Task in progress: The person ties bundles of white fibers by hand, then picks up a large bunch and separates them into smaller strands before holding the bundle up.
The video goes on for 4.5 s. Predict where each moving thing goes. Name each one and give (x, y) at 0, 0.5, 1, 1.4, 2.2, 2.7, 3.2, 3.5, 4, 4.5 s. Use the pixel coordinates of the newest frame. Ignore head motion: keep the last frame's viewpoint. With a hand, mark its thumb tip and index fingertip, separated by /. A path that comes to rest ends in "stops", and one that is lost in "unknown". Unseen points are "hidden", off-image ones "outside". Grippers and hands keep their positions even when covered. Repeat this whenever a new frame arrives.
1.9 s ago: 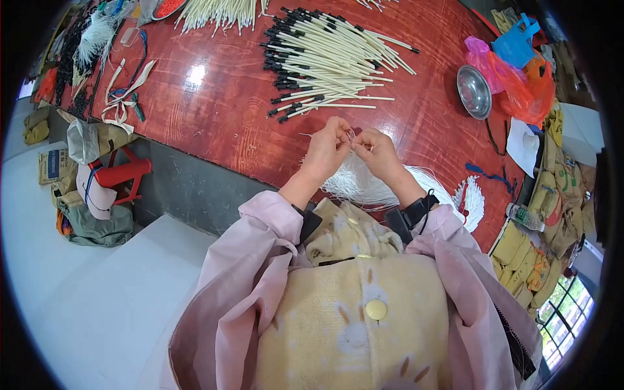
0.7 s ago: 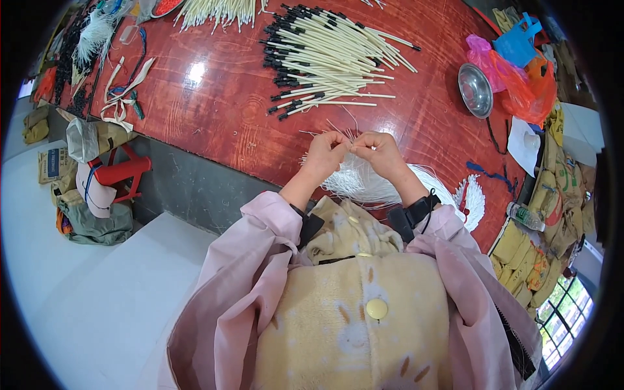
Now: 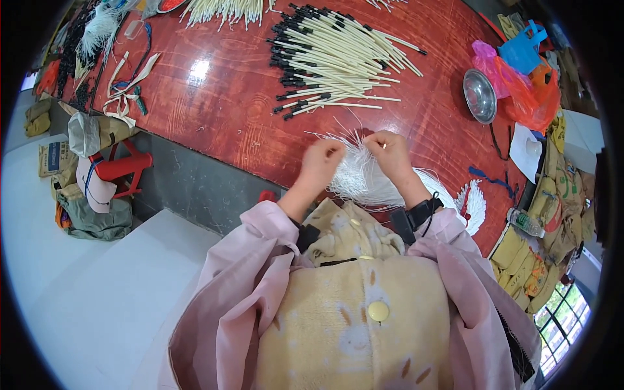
bundle of white fibers: (367, 179) (358, 181) (355, 186) (356, 187) (358, 187) (359, 187) (362, 184) stops
left hand: (344, 155)/(341, 155) (322, 154)/(318, 147) (331, 160)/(330, 149) (333, 161)/(329, 142) (335, 158)/(322, 129) (337, 159)/(325, 128) (340, 161)/(335, 148) (340, 156)/(339, 153) (343, 153)/(343, 154) (338, 155)/(337, 155)
right hand: (367, 144)/(369, 143) (355, 159)/(354, 145) (342, 167)/(342, 152) (340, 161)/(341, 151) (340, 159)/(342, 154) (343, 158)/(343, 152) (345, 153)/(346, 150) (346, 153)/(343, 148) (349, 152)/(345, 146) (356, 152)/(359, 151)

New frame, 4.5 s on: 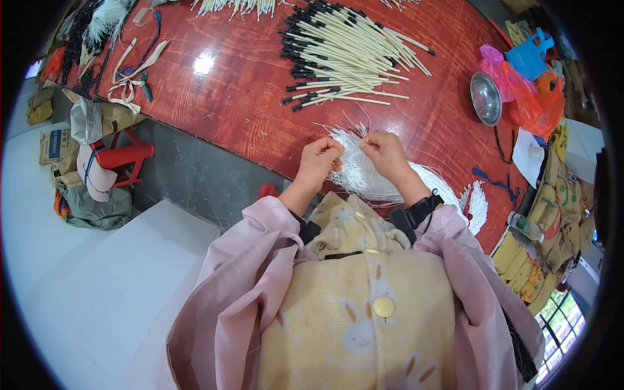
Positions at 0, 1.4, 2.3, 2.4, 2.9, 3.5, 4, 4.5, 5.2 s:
left hand: (343, 149)/(342, 149) (348, 153)/(339, 138) (345, 149)/(343, 142) (343, 147)/(342, 141) (338, 152)/(337, 144) (329, 145)/(327, 138) (345, 157)/(341, 152) (320, 144)/(316, 141) (340, 152)/(343, 146)
right hand: (361, 147)/(364, 146) (352, 151)/(353, 149) (359, 149)/(360, 149) (358, 150)/(359, 149) (358, 153)/(359, 153) (356, 157)/(354, 158) (356, 164)/(356, 163) (359, 161)/(362, 159) (349, 154)/(352, 146)

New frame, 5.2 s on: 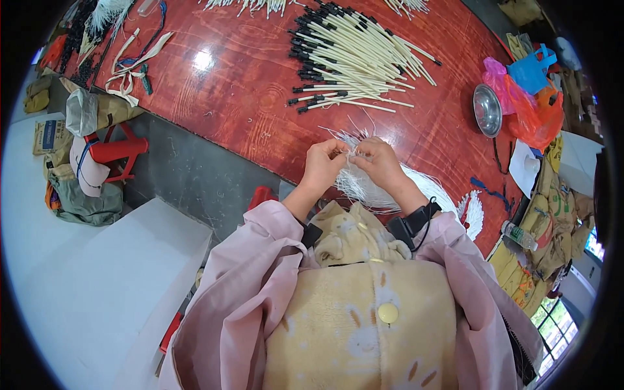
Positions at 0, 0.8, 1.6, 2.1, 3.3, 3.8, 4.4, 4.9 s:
left hand: (343, 156)/(347, 151) (358, 153)/(355, 147) (352, 153)/(353, 151) (352, 152)/(353, 155) (334, 147)/(334, 145) (343, 149)/(342, 143) (354, 150)/(352, 137) (356, 152)/(354, 153)
right hand: (353, 159)/(356, 151) (361, 155)/(361, 156) (359, 157)/(358, 159) (358, 160)/(356, 159) (361, 162)/(367, 164) (361, 161)/(366, 158) (359, 156)/(360, 154) (358, 157)/(357, 158)

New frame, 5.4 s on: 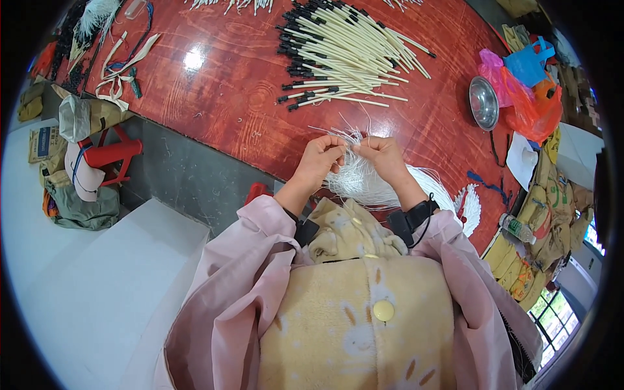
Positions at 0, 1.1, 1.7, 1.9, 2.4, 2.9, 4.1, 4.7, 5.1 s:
left hand: (346, 147)/(346, 147) (354, 148)/(351, 151) (346, 148)/(344, 153) (342, 149)/(343, 151) (329, 141)/(326, 132) (329, 149)/(324, 137) (345, 155)/(342, 152) (342, 157)/(341, 159) (342, 163)/(340, 165)
right hand: (357, 149)/(357, 153) (359, 152)/(359, 157) (357, 150)/(357, 156) (356, 151)/(355, 157) (354, 167)/(350, 161) (356, 169)/(352, 159) (352, 153)/(351, 153) (351, 159)/(352, 158) (350, 162)/(350, 162)

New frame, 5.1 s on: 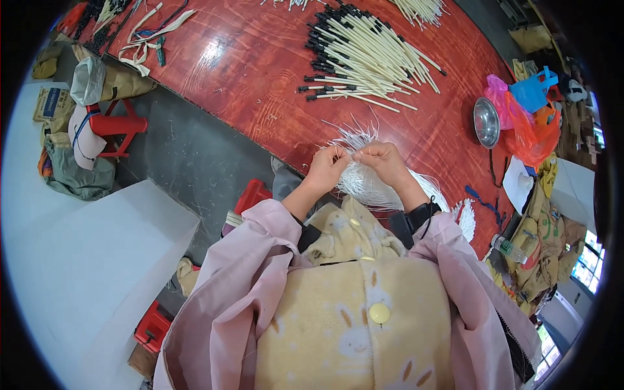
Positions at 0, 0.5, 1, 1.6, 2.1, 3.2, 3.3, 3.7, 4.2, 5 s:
left hand: (349, 159)/(347, 161) (338, 142)/(336, 139) (337, 141)/(337, 137) (351, 146)/(355, 138) (353, 149)/(351, 149) (333, 139)/(331, 136) (334, 141)/(332, 137) (339, 140)/(340, 135) (351, 145)/(354, 134) (325, 140)/(324, 135)
right hand: (357, 159)/(357, 159) (363, 156)/(364, 155) (360, 156)/(363, 155) (357, 152)/(358, 148) (358, 152)/(359, 151) (363, 149)/(363, 147) (361, 149)/(361, 147) (360, 146)/(360, 140) (357, 149)/(357, 146) (385, 127)/(383, 120)

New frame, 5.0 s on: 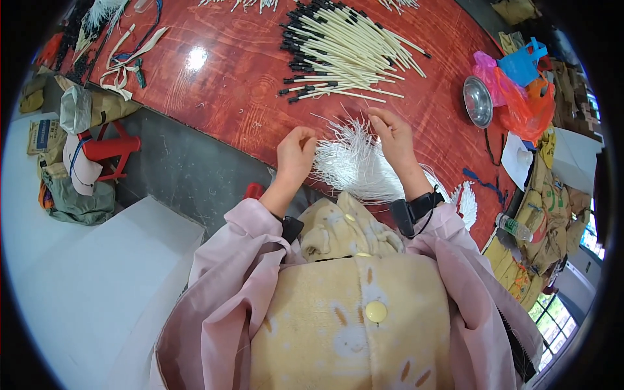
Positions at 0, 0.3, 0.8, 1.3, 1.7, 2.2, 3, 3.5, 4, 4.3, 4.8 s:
bundle of white fibers: (365, 170) (361, 176) (355, 171) (369, 168) (373, 159) (360, 173) (364, 166) (364, 166) (359, 166) (360, 173) (367, 177)
left hand: (313, 141)/(312, 136) (320, 166)/(318, 171) (317, 138)/(313, 137) (329, 131)/(330, 125) (338, 126)/(339, 121) (336, 138)/(339, 131) (320, 127)/(321, 123) (329, 135)/(329, 131) (310, 135)/(310, 136) (334, 150)/(335, 151) (348, 149)/(346, 148)
right hand: (373, 120)/(370, 113) (356, 152)/(355, 146) (355, 161)/(355, 154) (372, 134)/(372, 126) (371, 96)/(369, 87) (346, 138)/(346, 130) (359, 132)/(361, 133) (362, 133)/(365, 134) (360, 141)/(362, 131) (350, 163)/(348, 151) (353, 160)/(355, 147)

